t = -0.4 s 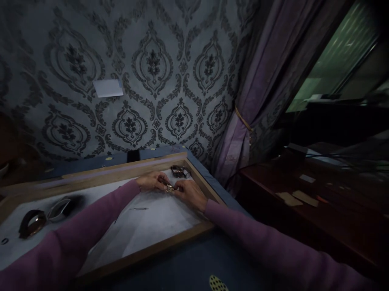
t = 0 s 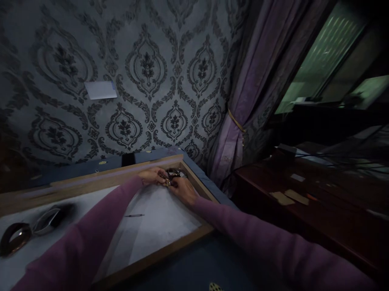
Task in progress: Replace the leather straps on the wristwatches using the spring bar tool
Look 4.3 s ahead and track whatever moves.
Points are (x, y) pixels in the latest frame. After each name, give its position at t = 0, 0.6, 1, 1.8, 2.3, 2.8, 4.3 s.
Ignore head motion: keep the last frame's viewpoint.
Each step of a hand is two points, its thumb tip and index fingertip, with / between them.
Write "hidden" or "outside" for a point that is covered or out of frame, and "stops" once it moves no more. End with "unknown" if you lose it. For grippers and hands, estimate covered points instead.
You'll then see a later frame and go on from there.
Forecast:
left hand: (168, 183)/(167, 178) (167, 181)/(168, 170) (161, 178)/(164, 175) (162, 178)/(168, 174) (162, 179)/(167, 175) (161, 179)/(164, 176) (160, 181)/(164, 179)

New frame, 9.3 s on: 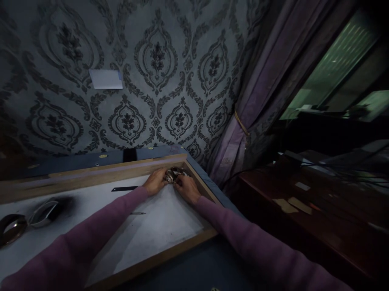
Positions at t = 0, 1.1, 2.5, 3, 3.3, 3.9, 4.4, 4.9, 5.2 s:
silver spring bar tool: (137, 213) (137, 213) (133, 213) (129, 205) (122, 209) (116, 218) (124, 209) (122, 206) (121, 205)
left hand: (165, 182)/(168, 178) (113, 219)/(122, 211) (72, 216)/(79, 214) (94, 223)/(108, 218) (105, 218)/(115, 208) (103, 213)/(101, 217) (41, 191)/(45, 193) (39, 207)/(34, 210) (36, 204)/(27, 212)
right hand: (176, 185)/(174, 184) (158, 232)/(168, 239) (135, 213)/(134, 216) (123, 210)/(124, 207) (112, 215)/(116, 210) (101, 225)/(110, 227) (108, 217)/(123, 218) (112, 208)/(118, 211) (115, 209)/(119, 213)

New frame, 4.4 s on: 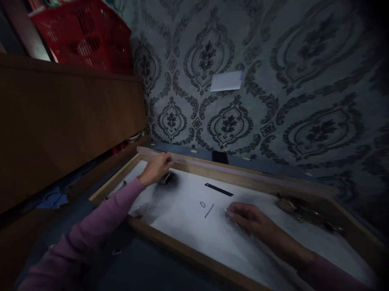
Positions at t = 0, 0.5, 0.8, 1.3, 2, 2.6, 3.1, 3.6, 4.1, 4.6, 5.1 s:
silver spring bar tool: (229, 213) (221, 208) (221, 207) (223, 209) (233, 203) (235, 206) (232, 210) (224, 208) (218, 204) (216, 203) (215, 203)
copper wristwatch with dark strap: (149, 179) (149, 181) (150, 179) (145, 180) (205, 201) hidden hidden hidden hidden hidden hidden
left hand: (172, 163)/(172, 165) (163, 172)/(159, 172) (162, 169)/(156, 172) (158, 174)/(154, 174) (220, 193)/(217, 195) (202, 196)/(204, 198) (200, 201)/(203, 203) (199, 201)/(207, 202) stops
right hand: (222, 212)/(230, 221) (217, 204)/(219, 210) (219, 207)/(221, 214) (221, 208)/(223, 214) (229, 206)/(223, 197) (230, 200)/(235, 198) (236, 214)/(245, 216) (231, 209)/(228, 212) (225, 205)/(220, 207) (223, 205)/(218, 208) (224, 204)/(221, 210)

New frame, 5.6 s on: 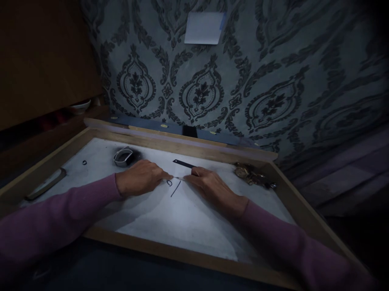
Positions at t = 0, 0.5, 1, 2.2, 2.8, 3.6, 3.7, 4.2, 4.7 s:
silver spring bar tool: (181, 178) (180, 178) (180, 177) (180, 178) (186, 170) (188, 168) (187, 168) (184, 172) (181, 175)
left hand: (162, 178)/(171, 179) (161, 177)/(172, 177) (160, 177)/(168, 180) (163, 174)/(166, 176) (169, 177)/(171, 181) (166, 172)/(163, 181) stops
right hand: (189, 178)/(186, 184) (189, 179)/(186, 184) (188, 179)/(185, 184) (185, 179)/(180, 182) (182, 170)/(183, 171) (182, 166)/(185, 172) (181, 167)/(185, 173) (178, 169)/(183, 176) (179, 174)/(180, 182)

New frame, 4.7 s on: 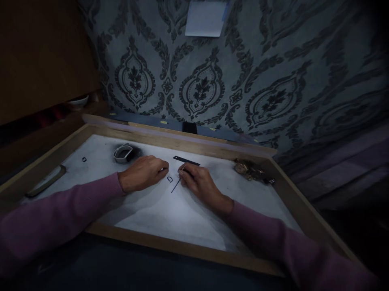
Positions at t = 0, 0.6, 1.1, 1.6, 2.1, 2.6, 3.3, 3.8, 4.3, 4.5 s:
silver spring bar tool: (182, 171) (185, 168) (186, 168) (182, 171) (201, 155) (197, 158) (195, 159) (197, 161) (197, 169) (198, 172)
left hand: (166, 170)/(164, 176) (166, 168)/(163, 176) (168, 171)/(165, 176) (177, 182)/(171, 176) (176, 162)/(181, 162) (174, 166)/(180, 164) (175, 167)/(181, 164) (174, 169)/(185, 165) (176, 169)/(188, 168) (176, 170)/(188, 168)
right hand: (180, 171)/(181, 178) (179, 167)/(182, 175) (183, 163)/(186, 172) (182, 164)/(183, 173) (197, 150)/(199, 158) (195, 154)/(196, 162) (193, 158)/(194, 164) (195, 159)/(196, 164) (198, 171)/(198, 175) (199, 175)/(199, 177)

